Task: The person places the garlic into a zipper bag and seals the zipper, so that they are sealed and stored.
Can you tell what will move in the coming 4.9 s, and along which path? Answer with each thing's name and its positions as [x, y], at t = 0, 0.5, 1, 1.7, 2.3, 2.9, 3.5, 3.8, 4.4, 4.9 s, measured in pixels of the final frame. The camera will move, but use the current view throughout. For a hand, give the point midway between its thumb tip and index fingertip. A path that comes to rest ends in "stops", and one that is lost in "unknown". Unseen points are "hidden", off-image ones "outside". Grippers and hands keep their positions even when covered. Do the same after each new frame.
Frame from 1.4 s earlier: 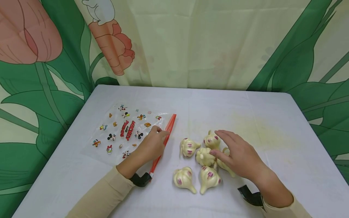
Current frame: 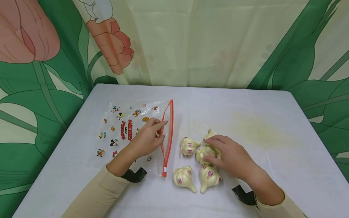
garlic bulb with purple marks: [204, 155] [203, 155] [202, 155] [207, 152] [197, 143] [176, 135] [171, 132] [173, 132] [175, 132] [170, 128]
right hand: [207, 151] [204, 158] [206, 157] [216, 152] [210, 144] [190, 137] [182, 134] [185, 134] [186, 133] [180, 128]

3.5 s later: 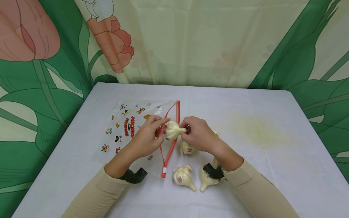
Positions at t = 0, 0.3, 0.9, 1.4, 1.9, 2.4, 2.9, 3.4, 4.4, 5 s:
left hand: [168, 127] [167, 127] [166, 125] [168, 125] [168, 125] [166, 123] [163, 119] [162, 118] unknown
right hand: [184, 132] [186, 132] [188, 131] [181, 126] [173, 124] [173, 123] [182, 126] [189, 133] [189, 145] [189, 148]

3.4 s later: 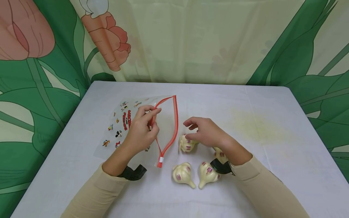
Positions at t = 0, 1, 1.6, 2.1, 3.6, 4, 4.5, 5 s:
garlic bulb with purple marks: [187, 143] [187, 143] [186, 145] [187, 141] [177, 125] [172, 124] [168, 125] [167, 125]
right hand: [187, 131] [187, 143] [187, 146] [187, 143] [180, 125] [174, 124] [170, 125] [167, 126]

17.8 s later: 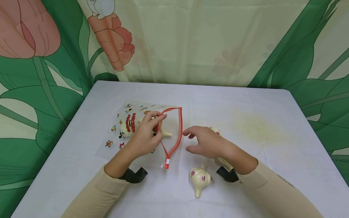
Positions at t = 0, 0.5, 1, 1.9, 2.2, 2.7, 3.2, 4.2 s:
garlic bulb with purple marks: [200, 177] [200, 177] [201, 172] [202, 170] [203, 164] [200, 144] [192, 131] [176, 135]
right hand: [187, 142] [198, 170] [199, 171] [200, 172] [199, 164] [199, 145] [190, 132] [174, 134]

